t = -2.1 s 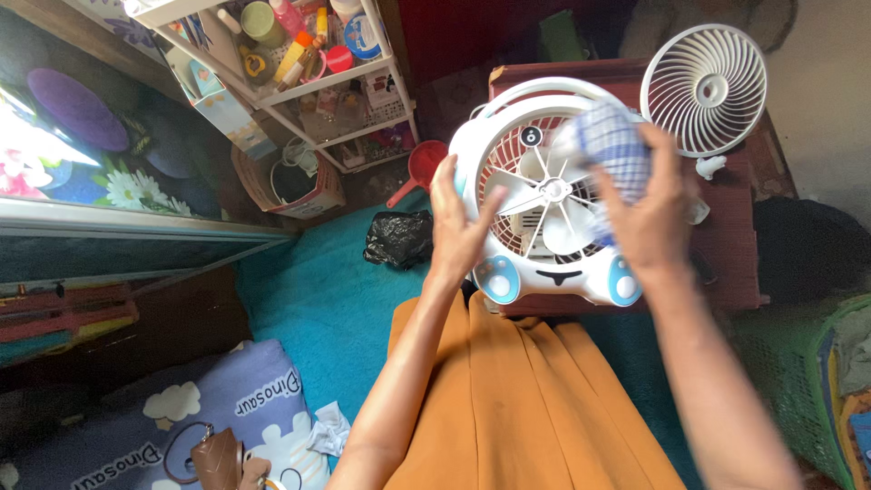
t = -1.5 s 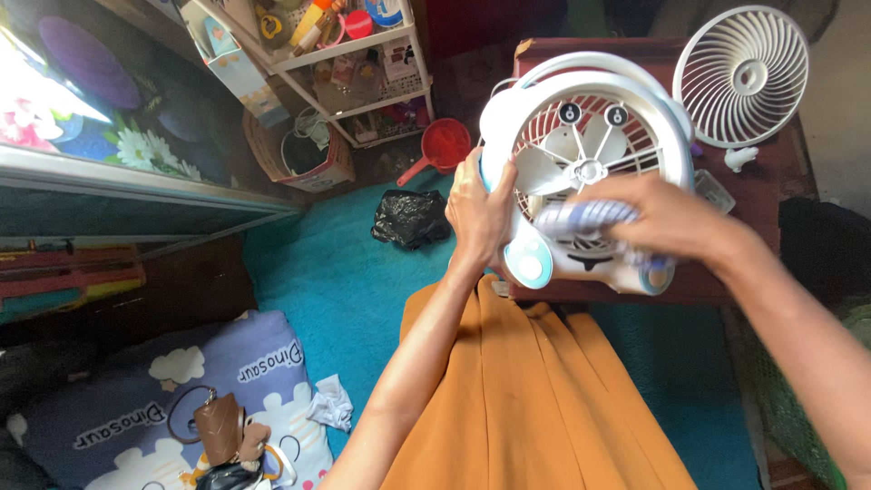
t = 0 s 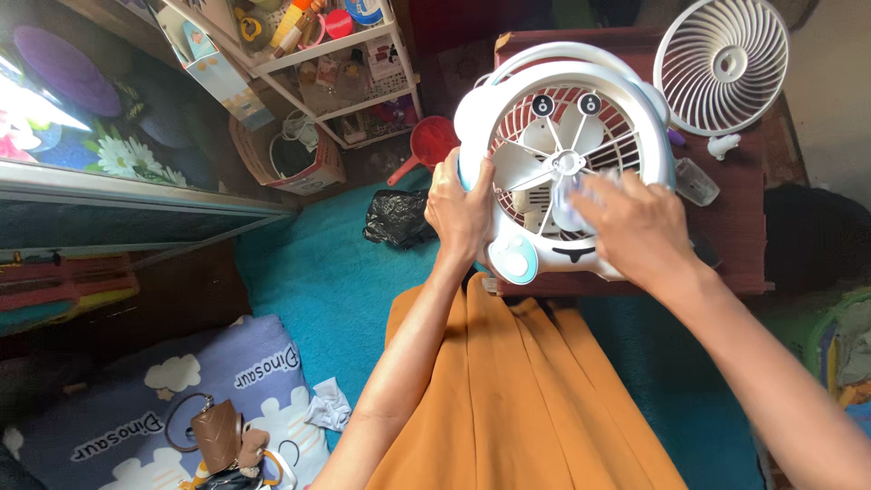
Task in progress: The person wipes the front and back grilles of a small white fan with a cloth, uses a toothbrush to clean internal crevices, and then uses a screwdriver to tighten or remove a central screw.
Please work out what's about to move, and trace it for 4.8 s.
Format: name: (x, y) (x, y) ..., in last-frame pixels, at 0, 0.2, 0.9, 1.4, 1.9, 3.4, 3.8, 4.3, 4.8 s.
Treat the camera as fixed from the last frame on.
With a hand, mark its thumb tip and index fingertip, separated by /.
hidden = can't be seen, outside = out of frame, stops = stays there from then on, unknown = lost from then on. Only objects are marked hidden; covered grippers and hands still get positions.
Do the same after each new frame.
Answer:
small white fan with blue trim: (565, 166) (565, 167) (563, 165) (563, 161) (564, 155) (563, 162) (562, 160) (560, 156) (546, 163)
blue and white checked cloth: (578, 201) (605, 216) (655, 135) (603, 91) (577, 186) (635, 124) (582, 238) (588, 209) (704, 260)
left hand: (488, 158)/(463, 147) (490, 158)/(462, 148) (488, 161)/(460, 149) (486, 159)/(457, 147) (488, 154)/(456, 141) (494, 157)/(464, 143) (489, 156)/(459, 144) (483, 144)/(458, 152) (458, 166)/(449, 164)
right hand: (602, 217)/(570, 196) (638, 231)/(601, 195) (653, 158)/(629, 135) (607, 117)/(586, 74) (571, 206)/(557, 169) (646, 141)/(636, 129) (582, 250)/(566, 227) (544, 214)/(533, 179) (634, 236)/(686, 171)

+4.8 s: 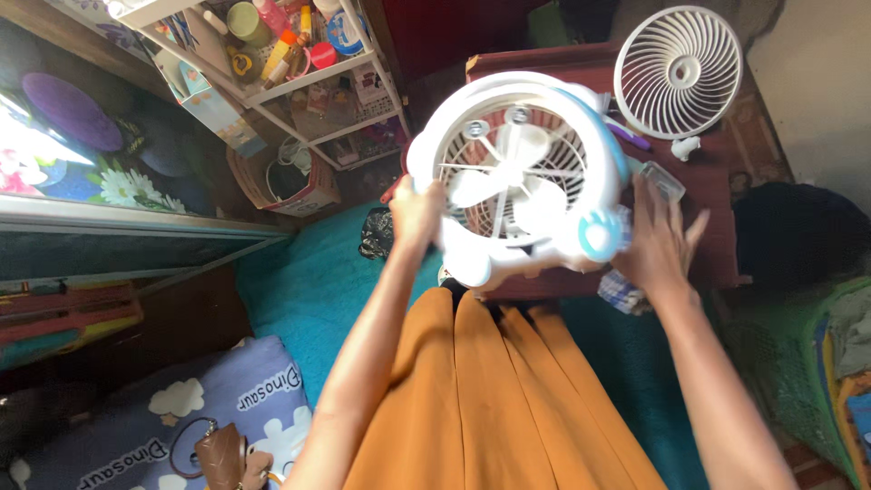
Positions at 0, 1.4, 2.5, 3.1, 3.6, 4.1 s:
small white fan with blue trim: (517, 180) (366, 184) (362, 214) (431, 162) (432, 203) (440, 226)
left hand: (434, 186)/(427, 184) (342, 221)/(385, 210) (388, 221)/(422, 230) (268, 152)/(304, 136) (335, 203)/(355, 163) (336, 232)/(355, 158)
right hand: (605, 245)/(647, 182) (428, 86)/(413, 57) (411, 116)/(382, 56) (517, 100)/(458, 124) (516, 183)/(492, 108) (476, 267)/(434, 223)

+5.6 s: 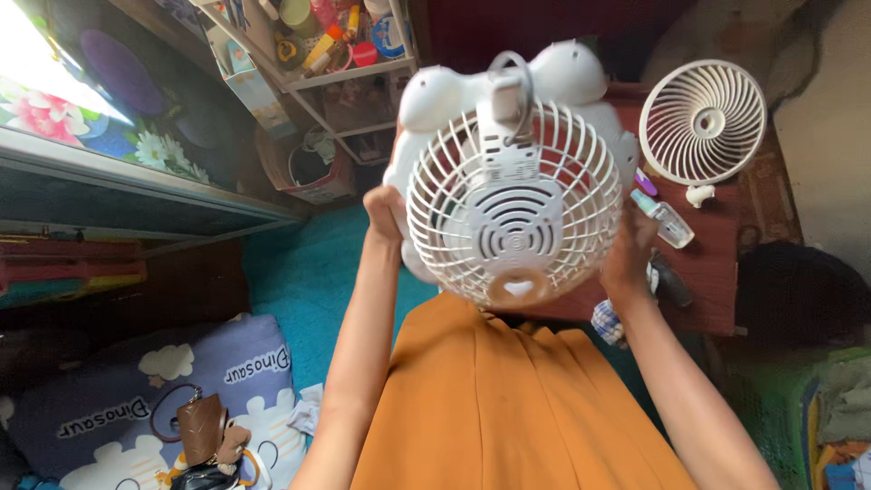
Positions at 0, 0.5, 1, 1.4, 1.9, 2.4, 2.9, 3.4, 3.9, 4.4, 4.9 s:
small white fan with blue trim: (510, 177) (533, 173) (572, 145) (557, 153) (561, 150) (567, 149) (567, 149) (567, 149) (574, 125) (577, 121) (583, 121)
blue and white checked cloth: (612, 316) (612, 316) (612, 316) (612, 316) (612, 316) (602, 285) (542, 279) (529, 266) stops
purple and white toothbrush: (644, 180) hidden hidden hidden hidden hidden hidden hidden (714, 170) (596, 206) (558, 176)
left hand: (399, 197)/(420, 137) (407, 157)/(418, 107) (461, 156)/(481, 192) (452, 165)/(475, 198) (442, 171)/(446, 179) (442, 188)/(426, 161) (548, 261)/(526, 217) (507, 195)/(448, 171) (505, 120)/(454, 94) (510, 92)/(457, 64) (519, 91)/(474, 66)
right hand: (618, 204)/(598, 195) (658, 186)/(657, 159) (711, 133)/(670, 166) (689, 137)/(627, 174) (670, 192)/(662, 186) (597, 272)/(602, 249) (669, 179)/(665, 175) (633, 161)/(649, 158) (722, 226)/(707, 220) (625, 247)/(630, 220) (579, 196)/(568, 171)

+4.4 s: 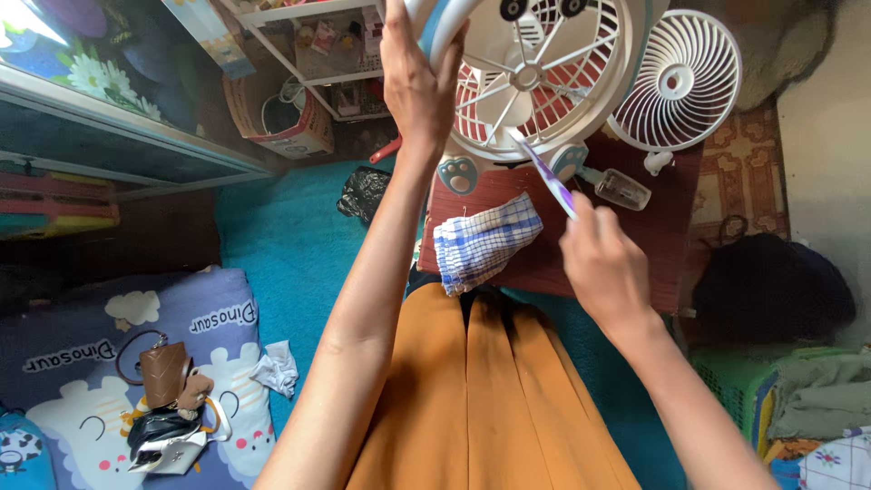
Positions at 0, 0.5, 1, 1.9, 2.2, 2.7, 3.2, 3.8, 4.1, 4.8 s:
small white fan with blue trim: (531, 75) (538, 75) (539, 78) (526, 74) (514, 78) (504, 82) (506, 83) (502, 90) stops
purple and white toothbrush: (547, 177) (518, 141) (526, 153) (508, 166) (512, 180) (510, 164) (503, 160) (513, 160) (513, 156) (551, 167)
left hand: (459, 33)/outside (469, 33)/outside (464, 25)/(419, 11) (461, 81)/(401, 32) (448, 90)/(385, 47) (433, 127)/(368, 98) (430, 128)/(369, 100) (420, 135)/(360, 105) stops
right hand: (570, 225)/(578, 195) (536, 164)/(527, 135) (548, 178)/(552, 166) (520, 196)/(521, 163) (538, 194)/(543, 181) (545, 187)/(521, 164) (526, 163)/(523, 150) (546, 163)/(538, 145) (537, 163)/(528, 146) (581, 178)/(589, 174)

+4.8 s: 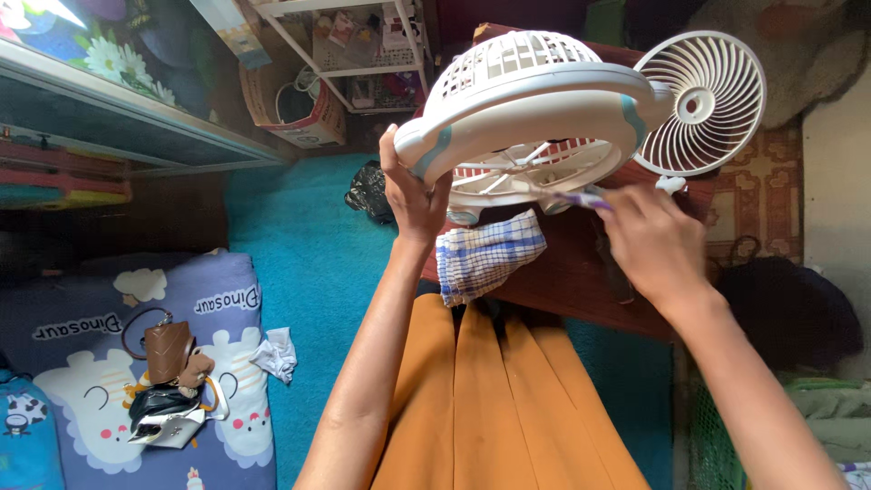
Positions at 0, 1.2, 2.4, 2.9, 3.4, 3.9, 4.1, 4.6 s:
small white fan with blue trim: (531, 122) (529, 116) (520, 118) (519, 118) (514, 121) (526, 134) (520, 142) (511, 151)
purple and white toothbrush: (574, 199) (526, 175) (515, 188) (533, 194) (518, 226) (516, 202) (518, 197) (510, 196)
left hand: (448, 160)/(391, 130) (446, 158)/(390, 128) (447, 166)/(388, 135) (447, 167)/(386, 139) (448, 174)/(388, 143) (466, 208)/(424, 156) (467, 214)/(428, 160) (458, 222)/(429, 166)
right hand: (604, 212)/(613, 209) (512, 195)/(510, 187) (540, 194)/(524, 180) (561, 218)/(558, 195) (517, 245)/(530, 229) (492, 232)/(512, 205) (492, 229)/(516, 205) (489, 212)/(503, 206)

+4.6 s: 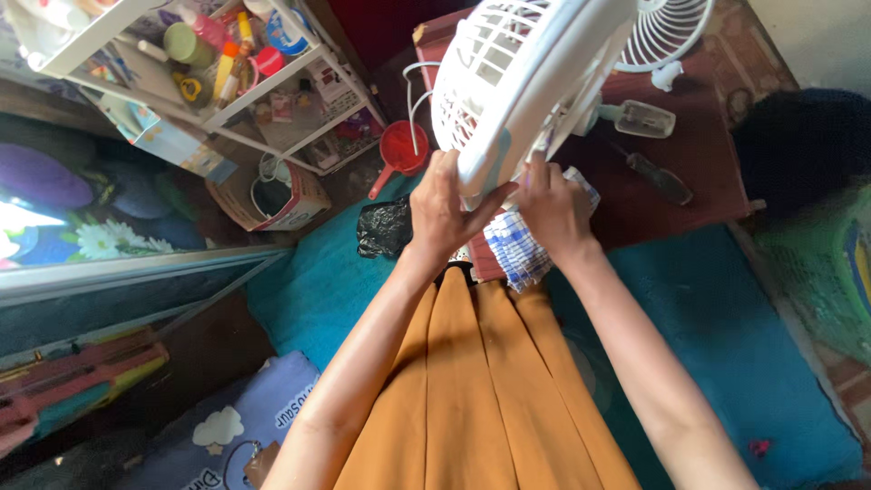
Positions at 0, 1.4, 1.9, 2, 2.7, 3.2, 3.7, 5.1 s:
small white fan with blue trim: (531, 90) (519, 104) (525, 98) (528, 98) (544, 95) (542, 92) (538, 91) (535, 85)
purple and white toothbrush: (542, 142) (537, 149) (620, 191) (640, 175) (615, 116) (590, 118) (600, 101) (563, 132)
right hand: (530, 167)/(540, 155) (523, 180)/(524, 168) (631, 214)/(635, 188) (646, 199)/(648, 175) (620, 123)/(617, 103) (595, 119)/(592, 112) (601, 105)/(604, 106) (585, 124)/(578, 114)

